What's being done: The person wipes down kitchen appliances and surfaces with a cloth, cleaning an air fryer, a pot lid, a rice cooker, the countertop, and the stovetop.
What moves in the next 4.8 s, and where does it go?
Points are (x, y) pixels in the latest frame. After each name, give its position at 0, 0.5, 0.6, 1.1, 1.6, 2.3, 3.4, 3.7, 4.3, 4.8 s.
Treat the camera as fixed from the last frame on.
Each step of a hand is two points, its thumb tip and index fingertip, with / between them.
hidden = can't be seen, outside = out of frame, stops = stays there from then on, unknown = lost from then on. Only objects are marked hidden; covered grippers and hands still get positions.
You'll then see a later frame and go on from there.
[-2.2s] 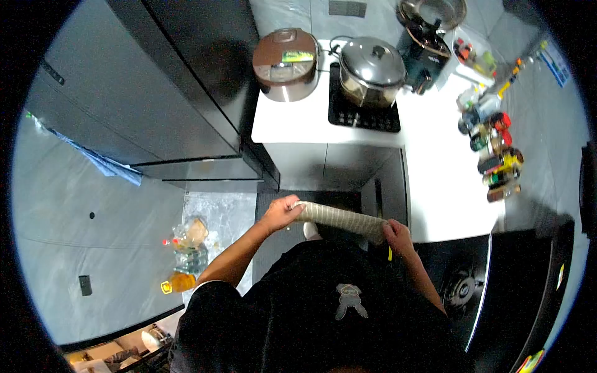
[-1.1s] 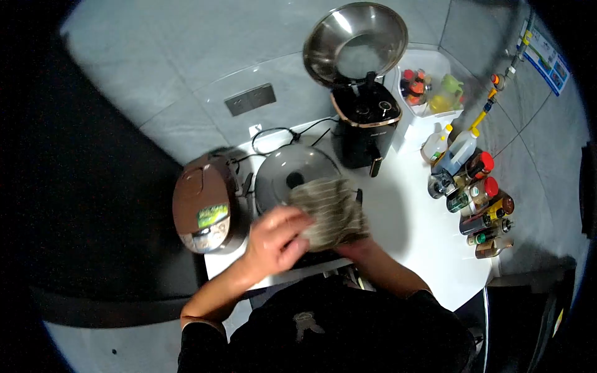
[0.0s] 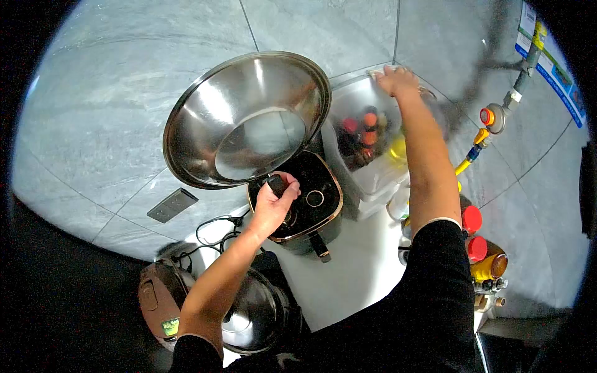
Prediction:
striped beige cloth: (381, 74) (352, 96) (390, 88) (375, 104) (423, 138) (399, 161) (349, 107) (391, 76) (408, 113) (410, 93)
large steel wok lid with glass center: (247, 119) (225, 131) (208, 137) (178, 182) (174, 200) (179, 194) (176, 199) (206, 137) (315, 35) (198, 106)
left hand: (295, 185)/(294, 183) (285, 195)/(279, 202) (269, 209)/(265, 217) (223, 244)/(227, 251) (223, 264)/(221, 268) (226, 265)/(223, 268) (221, 269)/(219, 274) (252, 234)/(245, 241) (373, 97)/(362, 109) (250, 180)/(247, 190)
right hand: (380, 73)/(388, 67) (346, 112)/(339, 98) (380, 96)/(383, 81) (364, 123)/(366, 107) (406, 145)/(428, 136) (377, 171)/(401, 158) (343, 126)/(342, 105) (387, 78)/(398, 69) (391, 129)/(398, 110) (396, 99)/(404, 93)

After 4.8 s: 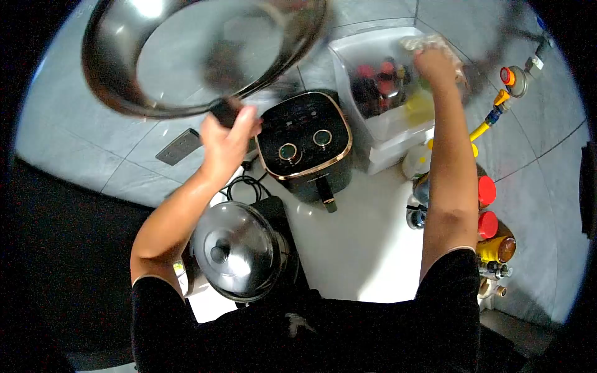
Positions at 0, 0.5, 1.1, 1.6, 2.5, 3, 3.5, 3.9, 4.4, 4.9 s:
striped beige cloth: (429, 47) (305, 106) (289, 99) (274, 144) (292, 103) (318, 102) (322, 149) (300, 146) (323, 166) (335, 119)
large steel wok lid with glass center: (205, 42) (109, 158) (98, 242) (100, 248) (110, 238) (109, 239) (110, 255) (114, 246) (113, 238) (118, 227)
left hand: (250, 106)/(248, 117) (154, 210)/(159, 214) (138, 278)/(142, 279) (137, 284)/(142, 283) (145, 276)/(147, 276) (142, 276)/(147, 277) (143, 285)/(148, 287) (147, 281)/(151, 282) (147, 276)/(149, 277) (151, 274)/(153, 274)
right hand: (415, 51)/(424, 46) (296, 118)/(303, 99) (288, 100)/(303, 92) (269, 168)/(265, 154) (297, 120)/(295, 103) (322, 116)/(325, 101) (323, 164)/(324, 148) (309, 161)/(304, 147) (331, 174)/(326, 160) (329, 114)/(339, 106)

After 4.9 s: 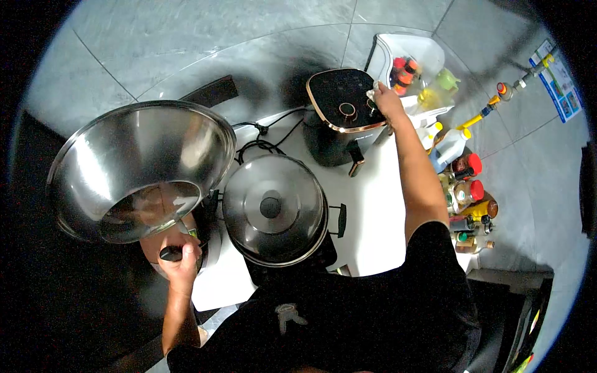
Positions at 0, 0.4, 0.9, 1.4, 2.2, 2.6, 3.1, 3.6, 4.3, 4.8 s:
striped beige cloth: (375, 93) (365, 76) (374, 143) (380, 133) (376, 137) (378, 137) (365, 125) (335, 123) (304, 119) (328, 154)
large steel wok lid with glass center: (141, 173) (165, 152) (268, 29) (336, 29) (344, 40) stops
left hand: (188, 242)/(184, 243) (211, 228)/(206, 234) (289, 106)/(285, 109) (355, 69)/(361, 82) (321, 95)/(327, 96) (240, 168)/(249, 175) (204, 224)/(218, 225) (192, 250)/(207, 250) (183, 287)/(199, 284) (182, 271)/(199, 269)
right hand: (374, 88)/(377, 84) (357, 63)/(354, 70) (386, 123)/(373, 123) (391, 128)/(379, 121) (389, 130)/(383, 123) (384, 134)/(378, 127) (357, 132)/(362, 127) (317, 142)/(305, 129) (295, 136)/(291, 122) (332, 179)/(307, 164)

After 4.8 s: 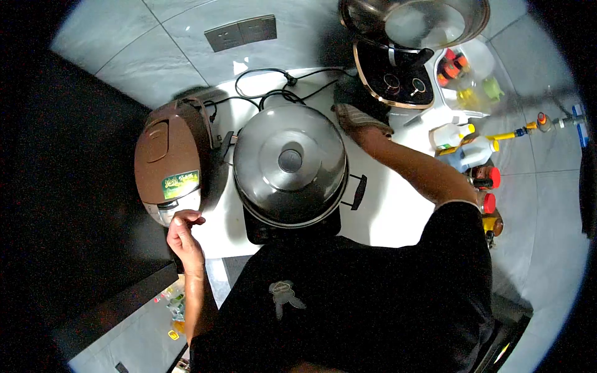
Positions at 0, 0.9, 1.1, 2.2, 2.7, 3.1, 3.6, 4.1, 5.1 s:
striped beige cloth: (360, 119) (398, 128) (415, 118) (370, 140) (259, 132) (286, 124) (320, 153) (260, 186) (325, 156)
steel pot lid with black knob: (290, 163) (290, 163) (290, 163) (291, 164) (286, 167) (288, 167) (286, 163) (295, 154) (283, 152)
left hand: (175, 219)/(194, 218) (220, 193)/(233, 199) (221, 184)/(236, 193) (292, 180)/(294, 157) (289, 180)/(291, 156) (291, 181)/(288, 156) (295, 177)/(292, 154) (293, 177)/(297, 151) (294, 168)/(292, 145)
right hand: (358, 147)/(335, 124) (408, 122)/(395, 119) (431, 107)/(417, 100) (385, 146)/(373, 133) (258, 135)/(250, 125) (288, 128)/(279, 107) (316, 171)/(318, 146) (246, 190)/(242, 179) (330, 161)/(337, 140)

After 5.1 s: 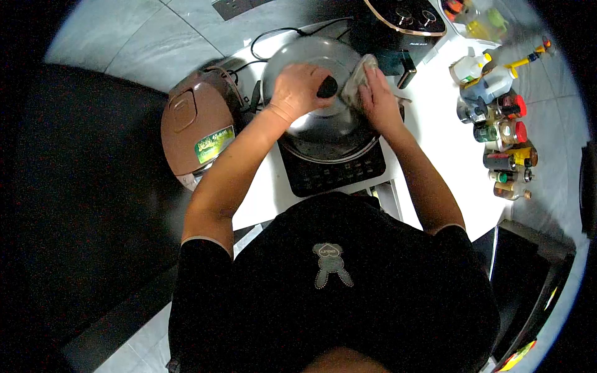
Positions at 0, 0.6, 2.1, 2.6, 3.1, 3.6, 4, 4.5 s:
striped beige cloth: (358, 84) (360, 92) (234, 137) (185, 152) (167, 132) (168, 137) (167, 128) (171, 102)
steel pot lid with black knob: (315, 89) (311, 87) (315, 102) stops
left hand: (331, 97)/(324, 75) (322, 93)/(313, 74) (231, 143)/(231, 126) (168, 139)/(155, 142) (178, 126)/(162, 122) (177, 149)/(170, 134) (173, 142)/(169, 129) (169, 107)/(168, 98)
right hand: (364, 88)/(366, 67) (370, 100)/(366, 76) (257, 141)/(254, 122) (283, 149)/(274, 143) (424, 141)/(419, 140) (396, 134)/(410, 125) stops

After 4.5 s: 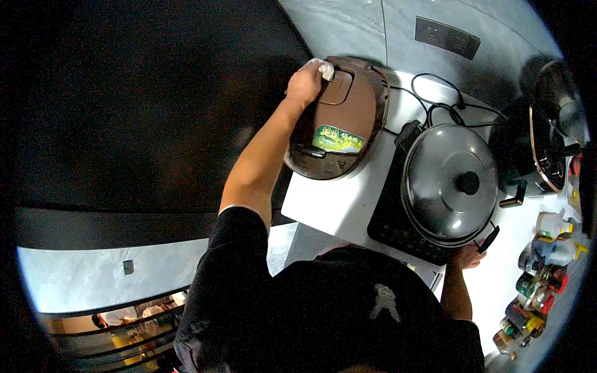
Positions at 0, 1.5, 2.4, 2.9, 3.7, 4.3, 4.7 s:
striped beige cloth: (321, 69) (360, 130) (330, 163) (331, 88) (318, 79) (320, 85) (313, 86)
left hand: (317, 72)/(320, 63) (359, 160)/(368, 147) (298, 164)/(334, 154) (318, 182)/(304, 145) stops
right hand: (470, 241)/(483, 240) (469, 238)/(484, 240) (330, 174)/(335, 154) (329, 99)/(327, 88) (320, 84)/(312, 81) (328, 87)/(321, 85) (322, 82)/(317, 80)

